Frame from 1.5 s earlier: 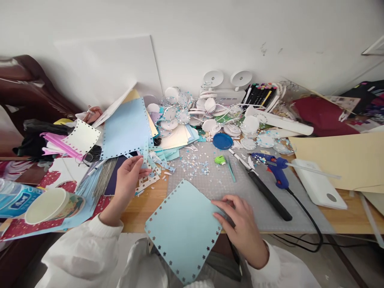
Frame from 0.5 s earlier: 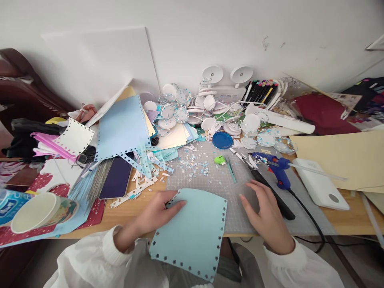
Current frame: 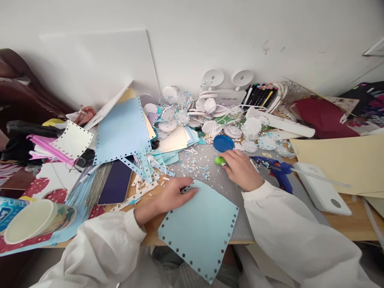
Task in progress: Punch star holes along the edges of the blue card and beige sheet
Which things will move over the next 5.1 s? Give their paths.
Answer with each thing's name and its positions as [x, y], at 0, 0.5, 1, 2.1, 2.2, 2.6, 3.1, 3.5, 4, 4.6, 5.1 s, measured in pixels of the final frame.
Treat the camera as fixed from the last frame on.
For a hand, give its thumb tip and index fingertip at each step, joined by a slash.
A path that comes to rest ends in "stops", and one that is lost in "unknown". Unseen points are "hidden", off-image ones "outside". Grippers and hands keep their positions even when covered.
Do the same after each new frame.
light blue card with star-punched edges: [199, 230] [196, 213] [194, 214] [195, 217] [195, 218] [195, 218] [195, 219] [195, 218] [191, 219] [192, 216] [192, 220]
small green star punch: [220, 161] [198, 168] [198, 173] [196, 176] [196, 177] [196, 178] [196, 181] [198, 181] [194, 186] [198, 178] [197, 184]
left hand: [197, 189]/[186, 195] [192, 180]/[181, 192] [191, 182]/[182, 193] [190, 183]/[184, 191] [190, 182]/[186, 190] [190, 182]/[184, 191] [190, 184]/[188, 191] [192, 191]/[192, 181] [202, 199]/[186, 193] [192, 185]/[180, 193] [199, 204]/[191, 188]
right hand: [224, 165]/[218, 159] [198, 176]/[198, 165] [196, 183]/[197, 170] [195, 186]/[193, 172] [195, 186]/[192, 173] [194, 188]/[192, 176] [193, 192]/[191, 180] [194, 187]/[194, 182] [193, 192]/[194, 189] [195, 188]/[194, 180] [194, 192]/[195, 186]

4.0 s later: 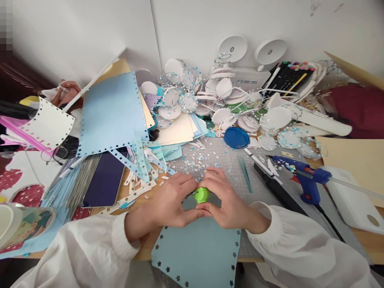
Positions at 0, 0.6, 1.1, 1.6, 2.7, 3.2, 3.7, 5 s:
light blue card with star-punched edges: [198, 238] [198, 233] [198, 237] [196, 240] [196, 239] [195, 240] [193, 234] [187, 242]
small green star punch: [202, 194] [208, 185] [205, 191] [203, 195] [204, 196] [204, 197] [207, 192] [201, 198]
left hand: [212, 212]/[191, 201] [198, 191]/[183, 200] [206, 216]/[197, 193] [212, 216]/[191, 201] [209, 213]/[196, 192] [208, 213]/[195, 198] [193, 189]/[194, 192] [207, 223]/[189, 195]
right hand: [200, 200]/[202, 197] [204, 197]/[202, 185] [201, 200]/[202, 193] [201, 202]/[200, 199] [203, 203]/[202, 197] [201, 204]/[200, 197] [202, 201]/[203, 192] [198, 208]/[197, 198]

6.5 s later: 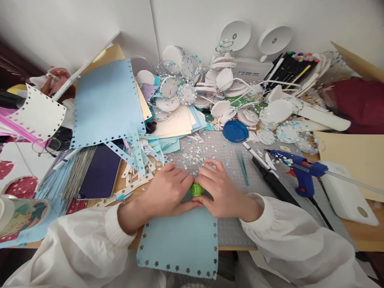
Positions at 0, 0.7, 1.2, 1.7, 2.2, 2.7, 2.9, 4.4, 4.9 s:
light blue card with star-punched edges: [179, 232] [174, 230] [175, 231] [172, 232] [170, 231] [169, 231] [169, 231] [172, 231] [175, 230]
small green star punch: [197, 190] [198, 190] [198, 189] [200, 191] [201, 191] [200, 190] [200, 191] [212, 163] [220, 153]
left hand: [204, 203]/[187, 188] [202, 203]/[190, 184] [201, 203]/[189, 185] [202, 215]/[191, 185] [202, 214]/[188, 188] [201, 213]/[187, 186] [201, 213]/[188, 186] [196, 191]/[189, 188] [191, 185]/[194, 188]
right hand: [195, 193]/[198, 192] [196, 193]/[202, 192] [196, 194]/[199, 192] [196, 198]/[199, 192] [196, 202]/[199, 192] [196, 199]/[198, 191] [195, 199]/[197, 191] [208, 169]/[206, 164] [227, 149]/[211, 149]

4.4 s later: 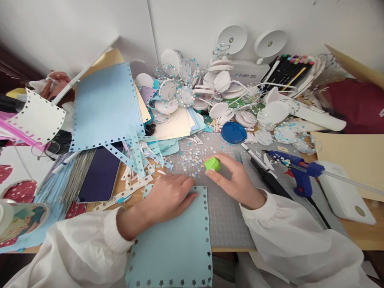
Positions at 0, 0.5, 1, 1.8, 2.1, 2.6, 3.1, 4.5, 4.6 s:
light blue card with star-punched edges: [172, 234] [175, 232] [178, 231] [189, 232] [196, 231] [218, 241] [210, 241] stops
small green star punch: [212, 165] [219, 155] [219, 162] [220, 154] [222, 150] stops
left hand: [196, 193]/[189, 189] [190, 187]/[193, 190] [193, 187]/[195, 188] [194, 176]/[192, 181] [186, 178]/[183, 179] [184, 199]/[187, 184] [178, 199]/[186, 198] [206, 234]/[191, 196] [200, 234]/[187, 195]
right hand: [207, 171]/[206, 166] [225, 151]/[211, 151] [222, 162]/[211, 164] [220, 161]/[217, 153] [205, 193]/[204, 190] [209, 192]/[203, 196] [205, 198]/[196, 196] [219, 203]/[205, 193] [223, 198]/[209, 192]

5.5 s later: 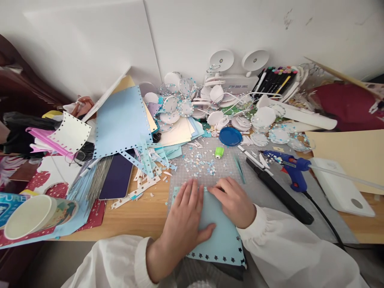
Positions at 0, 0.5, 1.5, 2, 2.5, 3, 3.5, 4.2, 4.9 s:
light blue card with star-punched edges: [207, 225] [206, 224] [205, 226] [201, 230] [198, 229] [190, 226] [191, 226] [192, 225] [194, 230]
black utility knife: [280, 193] [280, 193] [280, 193] [280, 193] [282, 190] [279, 188] [286, 206] [266, 201] [259, 205]
left hand: [216, 225]/[204, 187] [207, 227]/[205, 187] [203, 225]/[204, 189] [184, 211]/[184, 185] [222, 238]/[222, 205] [224, 229]/[226, 202] [221, 227]/[220, 196] [220, 226]/[220, 195] [222, 239]/[227, 210]
right hand: [217, 189]/[208, 191] [222, 194]/[210, 193] [233, 204]/[216, 196] [241, 208]/[227, 202] [269, 190]/[269, 184] [264, 183]/[267, 173] [278, 210]/[265, 196] [258, 205]/[241, 199] [251, 210]/[233, 205]

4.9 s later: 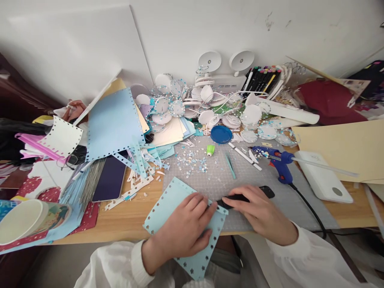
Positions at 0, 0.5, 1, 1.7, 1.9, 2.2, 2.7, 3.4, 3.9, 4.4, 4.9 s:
black utility knife: [243, 198] [242, 203] [234, 198] [238, 207] [242, 215] [238, 212] [218, 183] [257, 173] [258, 176] [257, 172] [257, 172]
narrow blue star-punched strip: hidden hidden hidden hidden hidden hidden hidden [210, 203] [134, 137] [121, 139] [121, 139]
right hand: [239, 204]/[223, 200] [246, 207]/[225, 205] [235, 202]/[216, 200] [236, 210]/[217, 206] [241, 219]/[221, 209] [235, 216]/[218, 205] [215, 185]/[201, 179] [253, 175]/[250, 166] [252, 176]/[248, 167] [240, 171]/[233, 162] [205, 152]/[206, 148]

